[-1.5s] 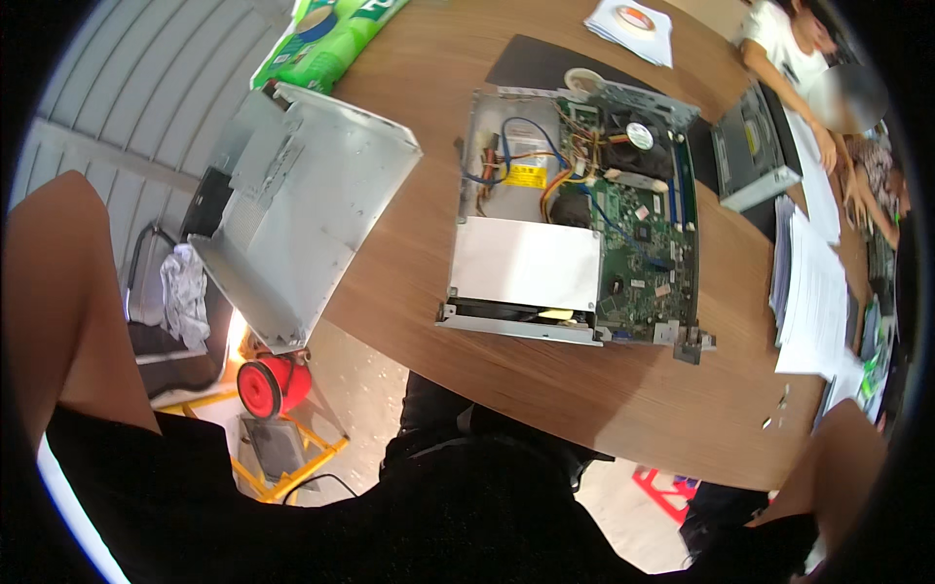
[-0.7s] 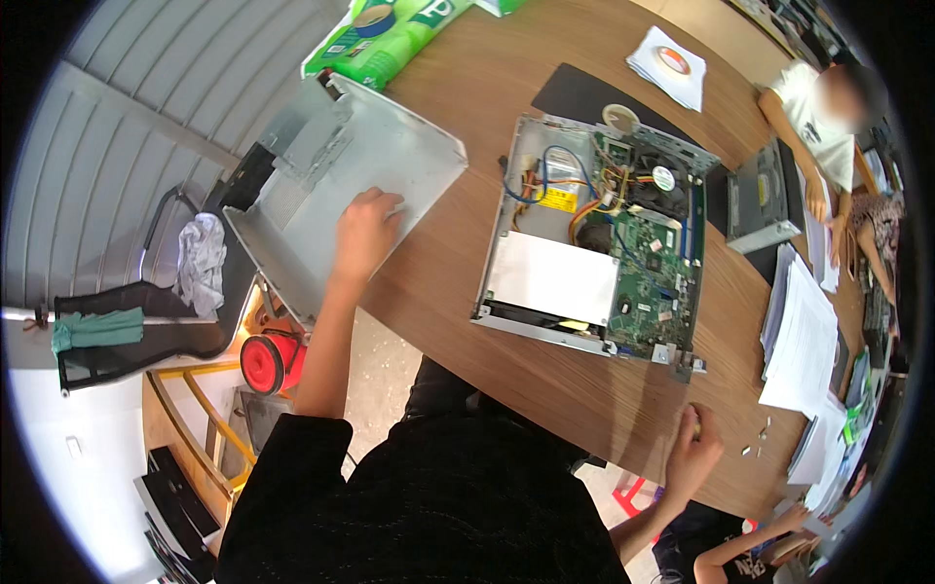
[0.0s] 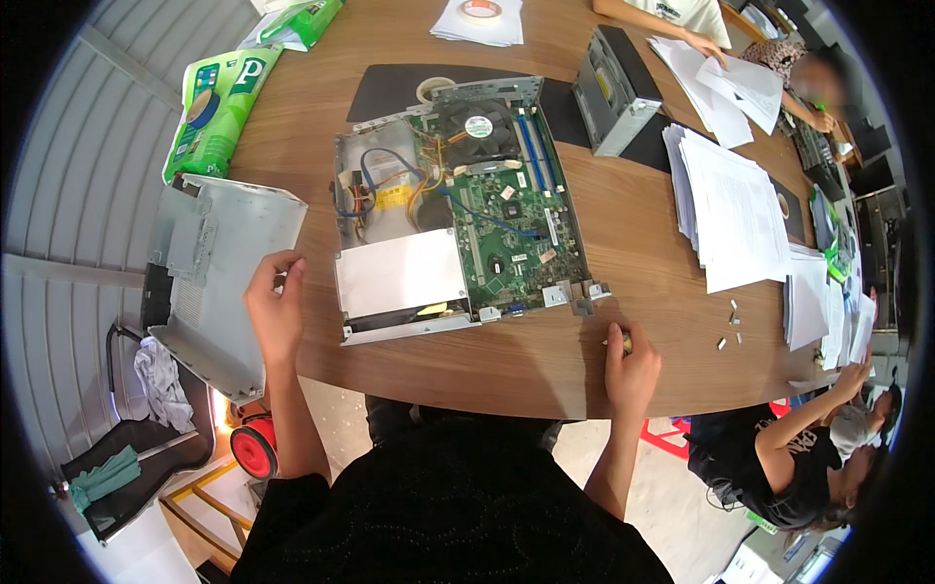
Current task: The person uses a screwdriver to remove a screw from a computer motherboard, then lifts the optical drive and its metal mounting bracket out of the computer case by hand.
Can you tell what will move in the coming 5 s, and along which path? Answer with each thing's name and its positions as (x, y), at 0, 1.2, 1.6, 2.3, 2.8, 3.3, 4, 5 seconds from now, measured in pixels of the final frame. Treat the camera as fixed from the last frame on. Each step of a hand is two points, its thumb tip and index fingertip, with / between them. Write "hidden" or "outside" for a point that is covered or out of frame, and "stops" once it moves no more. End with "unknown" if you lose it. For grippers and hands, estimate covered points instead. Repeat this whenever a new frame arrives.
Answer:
open desktop computer case: (456, 212) (453, 222) (441, 278) stops
yellow-handled screwdriver: (625, 345) (598, 342) (603, 419) (606, 402) (607, 395) stops
left hand: (299, 264)/(297, 259) (355, 253)/(354, 246) (331, 299)/(329, 289) (446, 312)/(448, 301) (449, 306)/(457, 297) (433, 278)/(441, 271) (430, 275)/(437, 268) (242, 284)/(238, 279)
right hand: (617, 326)/(621, 331) (580, 338)/(588, 309) (600, 373)/(601, 350) (622, 350)/(606, 349) (621, 345)/(607, 343) (622, 342)/(607, 341) stops

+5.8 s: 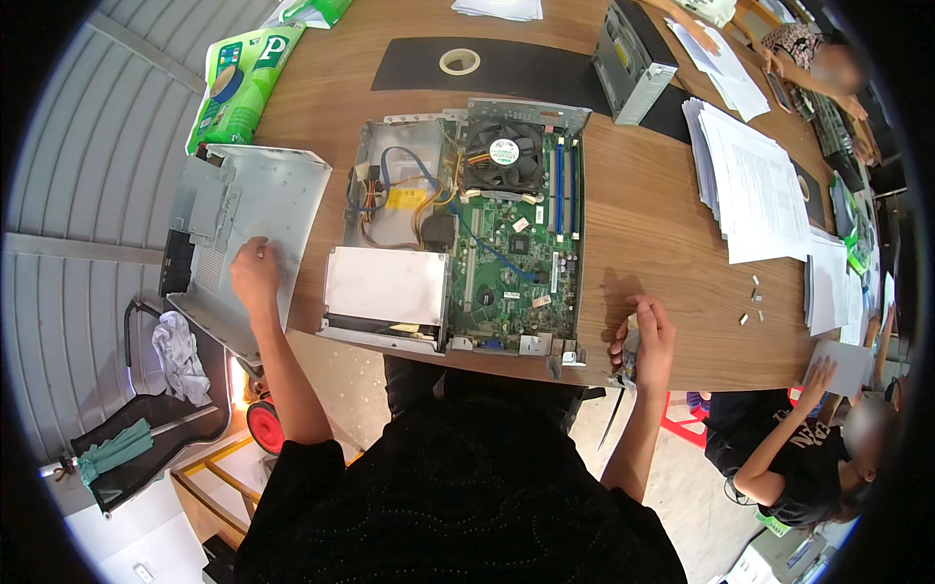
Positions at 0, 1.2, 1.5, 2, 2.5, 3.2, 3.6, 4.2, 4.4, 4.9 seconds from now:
multicolored power cable bundle: (368, 190) hidden hidden hidden (370, 190) (359, 205) (380, 190) (383, 186) (375, 199) (374, 150)
left hand: (268, 247)/(263, 240) (416, 206)/(414, 171) (478, 189)/(493, 125) (472, 187)/(485, 114) (368, 209)/(361, 167) (352, 219)/(342, 194) (379, 208)/(373, 179) (378, 165)/(379, 157) (373, 185)/(366, 175) (341, 212)/(339, 186)

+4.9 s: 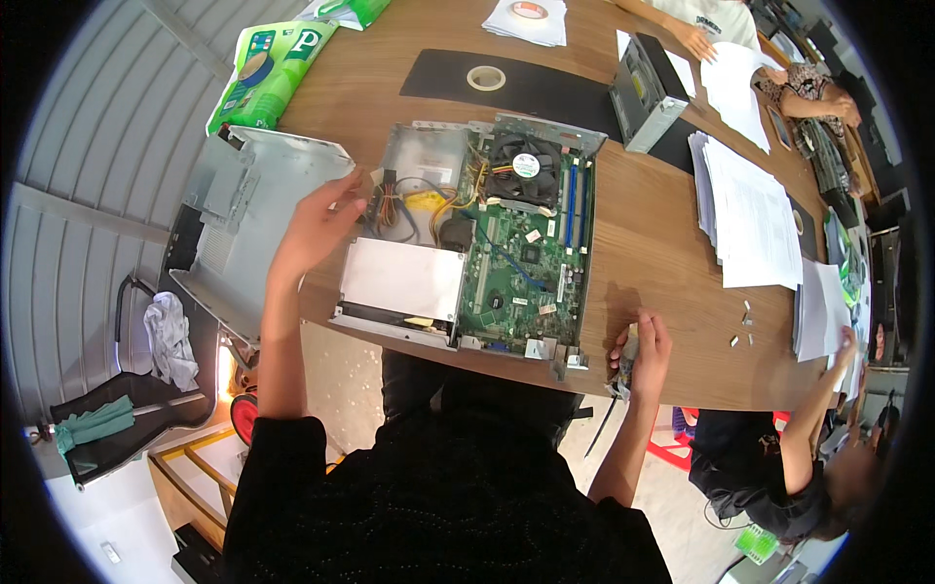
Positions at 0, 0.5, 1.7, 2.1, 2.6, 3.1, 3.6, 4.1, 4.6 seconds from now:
open desktop computer case: (472, 241) (473, 245) (481, 255) (480, 211) stops
yellow-handled screwdriver: (624, 372) (625, 374) (607, 383) (645, 339) (645, 234) (669, 286) stops
optical drive in metal bracket: (649, 93) (649, 93) (649, 93) (649, 93) (649, 93) (645, 91) (707, 102) (698, 156) (603, 231)
left hand: (364, 206)/(363, 181) (369, 253)/(372, 239) (382, 322)/(383, 297) (384, 209)/(378, 173) (394, 210)/(391, 170) (395, 215)/(389, 175) (417, 207)/(405, 167) (490, 266)/(474, 216) (496, 266)/(489, 199)
right hand: (645, 314)/(631, 314) (649, 315)/(634, 314) (639, 321)/(624, 318) (648, 283)/(652, 277) (641, 223)/(663, 202) (644, 76)/(704, 78) (741, 85)/(756, 87) (809, 188)/(793, 156) (724, 206)/(689, 188)

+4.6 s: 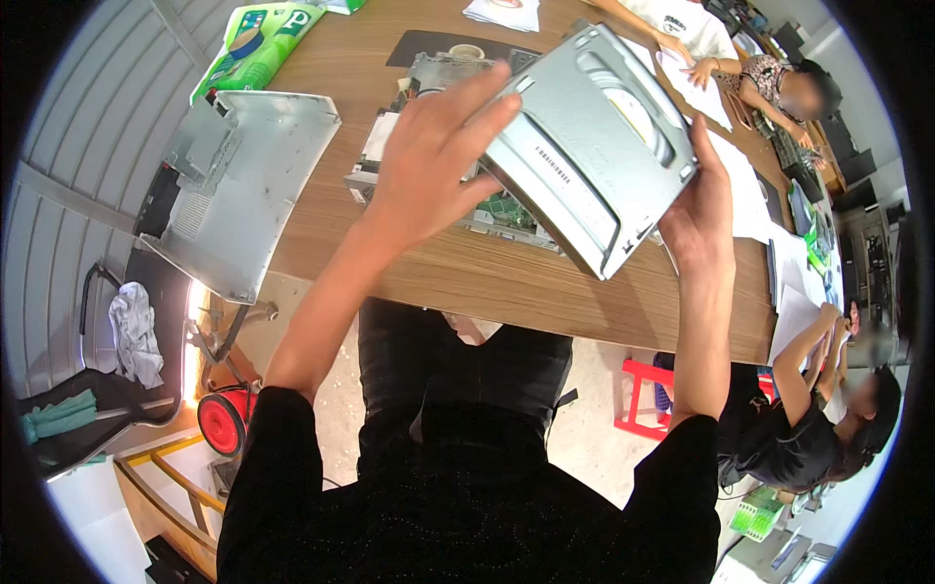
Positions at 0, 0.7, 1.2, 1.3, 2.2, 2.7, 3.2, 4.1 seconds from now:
optical drive in metal bracket: (592, 149) (588, 127) (624, 163) (626, 174) (595, 153) (572, 170) (560, 139) (575, 166)
left hand: (496, 178)/(502, 86) (484, 148)/(485, 102) (511, 166)/(517, 125) (529, 176)/(537, 146) (496, 89)/(507, 70) (527, 148)/(498, 96) (491, 119)/(486, 97) (464, 180)/(475, 133)
right hand: (695, 122)/(662, 113) (689, 113)/(672, 77) (744, 149)/(712, 95) (760, 161)/(723, 97) (703, 116)/(690, 18) (529, 77)/outside (679, 135)/(641, 111) (565, 111)/(573, 73)

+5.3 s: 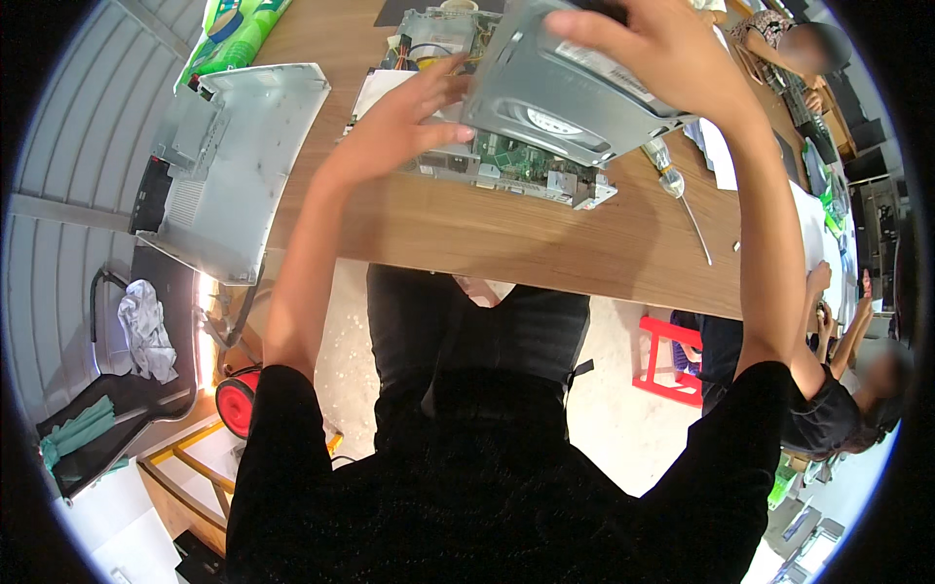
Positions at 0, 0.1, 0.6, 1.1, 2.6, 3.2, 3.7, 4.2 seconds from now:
optical drive in metal bracket: (570, 88) (577, 71) (574, 90) (539, 91) (575, 99) (556, 75) (604, 51) (610, 164)
left hand: (467, 130)/(466, 69) (475, 124)/(467, 61) (466, 100)/(460, 63) (488, 40)/(496, 14) (562, 58)/(572, 39) outside (518, 64)/(506, 32) (464, 229)/(486, 191)
right hand: (557, 24)/(575, 4) outside (676, 110)/(647, 75) (586, 176)/(602, 128) (630, 155)/(611, 129) (651, 137)/(645, 96) (694, 72)/(668, 62) (704, 196)/(702, 131)

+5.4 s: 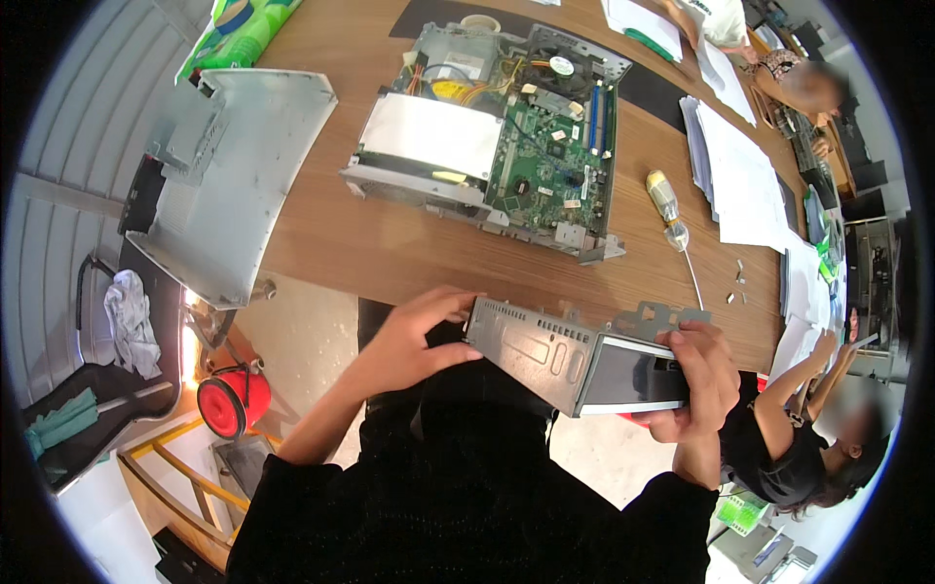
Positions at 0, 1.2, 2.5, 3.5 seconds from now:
open desktop computer case: (497, 139) (499, 154) (473, 240) (473, 240)
optical drive in metal bracket: (584, 358) (725, 274) (641, 111) (655, 38)
left hand: (473, 353)/(476, 288) (483, 171)/(473, 140) (503, 122)/(504, 104) (589, 64)/(575, 14)
right hand: (624, 416)/(672, 335) (797, 341)/(825, 294) (711, 82)/(721, 65) (714, 76)/(750, 23)

